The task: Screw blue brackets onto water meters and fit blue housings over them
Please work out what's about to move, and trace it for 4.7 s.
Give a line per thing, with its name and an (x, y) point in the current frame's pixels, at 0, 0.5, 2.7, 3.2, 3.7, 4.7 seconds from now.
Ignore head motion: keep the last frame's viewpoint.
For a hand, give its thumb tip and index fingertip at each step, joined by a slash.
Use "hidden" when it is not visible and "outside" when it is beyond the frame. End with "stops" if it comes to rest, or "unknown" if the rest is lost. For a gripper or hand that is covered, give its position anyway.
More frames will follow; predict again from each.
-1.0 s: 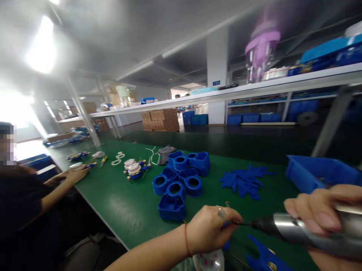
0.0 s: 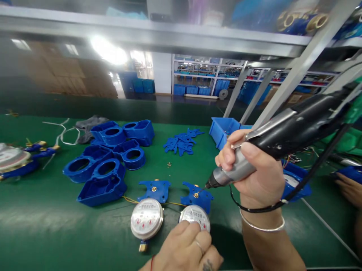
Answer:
flat blue plastic bracket: (197, 196) (193, 195) hidden (268, 194) (236, 189) (218, 180)
water meter with white dial: (195, 222) (199, 216) hidden (281, 219) (243, 215) (223, 201)
black and silver electric screwdriver: (271, 142) (254, 144) hidden (299, 138) (297, 138) (268, 152)
left hand: (218, 247)/(209, 259) (217, 219)/(219, 235) unknown
right hand: (245, 145)/(234, 143) (228, 149)/(223, 147) unknown

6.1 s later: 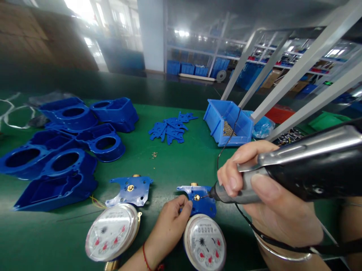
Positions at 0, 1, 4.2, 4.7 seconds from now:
flat blue plastic bracket: (197, 199) (198, 203) (210, 205) (210, 205)
water meter with white dial: (205, 242) (203, 241) (210, 249) (210, 249)
black and silver electric screwdriver: (288, 169) (297, 165) hidden hidden
left hand: (192, 200)/(188, 215) (234, 241)/(231, 264) (179, 193)/(182, 184) (168, 187)/(184, 180)
right hand: (253, 171)/(240, 161) (227, 170)/(233, 164) unknown

